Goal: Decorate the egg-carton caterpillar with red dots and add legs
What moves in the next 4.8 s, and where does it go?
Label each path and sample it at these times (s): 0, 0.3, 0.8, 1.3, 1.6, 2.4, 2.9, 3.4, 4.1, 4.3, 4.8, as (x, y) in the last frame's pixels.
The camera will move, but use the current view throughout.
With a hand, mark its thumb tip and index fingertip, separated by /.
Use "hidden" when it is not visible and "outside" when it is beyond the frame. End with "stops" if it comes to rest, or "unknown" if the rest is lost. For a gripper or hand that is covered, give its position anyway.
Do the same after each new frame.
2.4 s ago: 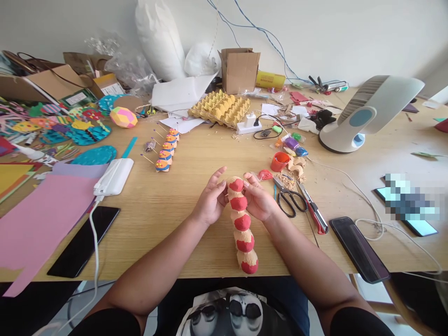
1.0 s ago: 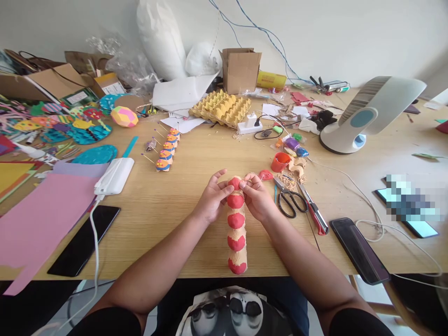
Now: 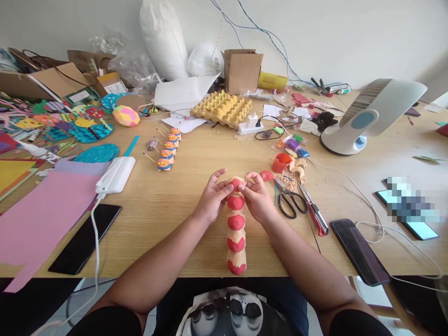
left hand: (233, 185)/(226, 171) (232, 184)/(227, 171) (235, 186)/(230, 173) (241, 191)/(234, 175) (241, 191)/(234, 175) (234, 186)/(231, 172) (232, 184)/(228, 172) stops

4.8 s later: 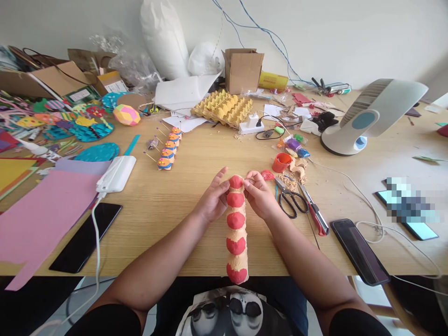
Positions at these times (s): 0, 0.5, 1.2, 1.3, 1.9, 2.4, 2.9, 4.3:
right hand: (243, 182)/(249, 179) (243, 183)/(248, 179) (238, 188)/(243, 177) (237, 189)/(242, 176) (235, 192)/(236, 178) (236, 189)/(235, 180) (241, 183)/(243, 178) (239, 183)/(242, 181)

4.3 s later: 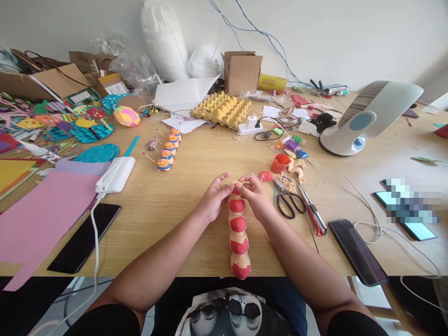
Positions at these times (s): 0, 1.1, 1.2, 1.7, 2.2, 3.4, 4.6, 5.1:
small bag of red clay: (265, 175) (265, 175) (265, 175) (260, 177) (258, 175) (237, 189) (248, 192) (243, 195)
left hand: (234, 184)/(229, 174) (234, 191)/(233, 180) (233, 192)/(233, 182) (232, 193)/(234, 184) (226, 183)/(228, 182) (232, 186)/(229, 184) (233, 191)/(238, 189) (235, 191)/(238, 188)
right hand: (236, 183)/(240, 182) (239, 194)/(238, 184) (240, 194)/(237, 185) (264, 181)/(259, 171) (261, 173)/(257, 171) (241, 185)/(238, 186) (237, 203)/(238, 186) (234, 201)/(231, 177)

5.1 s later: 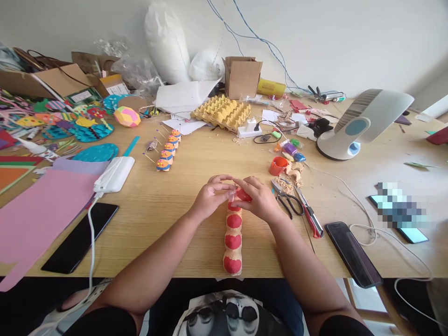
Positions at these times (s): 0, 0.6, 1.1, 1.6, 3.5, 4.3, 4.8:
small bag of red clay: (242, 195) (239, 199) (246, 190) (242, 189) (311, 172) stops
pinch of red clay: hidden hidden (215, 174) (217, 169) (218, 175) (221, 177) (228, 181)
left hand: (234, 192)/(237, 189) (237, 197)/(238, 195) (219, 178)/(221, 178) (231, 186)/(218, 171) (220, 178)/(219, 178) (221, 177)/(221, 178) (231, 183)/(230, 184)
right hand: (232, 202)/(231, 178) (230, 203)/(227, 181) (234, 194)/(237, 171) (234, 192)/(234, 177) (316, 161)/(318, 160) (253, 179)/(248, 178) (248, 184)/(243, 183)

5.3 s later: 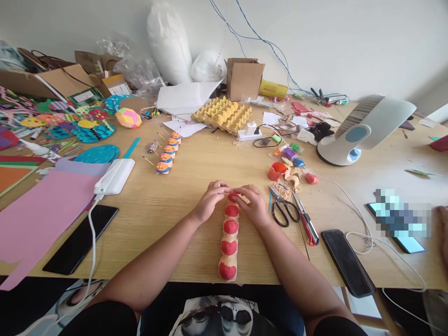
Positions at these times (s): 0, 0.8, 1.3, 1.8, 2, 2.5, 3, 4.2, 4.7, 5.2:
pinch of red clay: (230, 191) (238, 197) (236, 200) (224, 188) (217, 181) (226, 190) hidden hidden hidden hidden
left hand: (221, 194)/(234, 193) (234, 198)/(238, 192) (236, 197)/(236, 196) (224, 188)/(225, 188) (217, 182)/(218, 183) (226, 190)/(225, 192) (228, 189)/(227, 192) (228, 189)/(227, 192) (225, 186)/(226, 186) (226, 186)/(229, 181)
right hand: (233, 196)/(231, 191) (237, 195)/(236, 197) (233, 201)/(233, 200) (239, 190)/(239, 193) (249, 182)/(248, 185) (242, 189)/(242, 192) (241, 190)/(244, 194) (240, 187)/(241, 194) stops

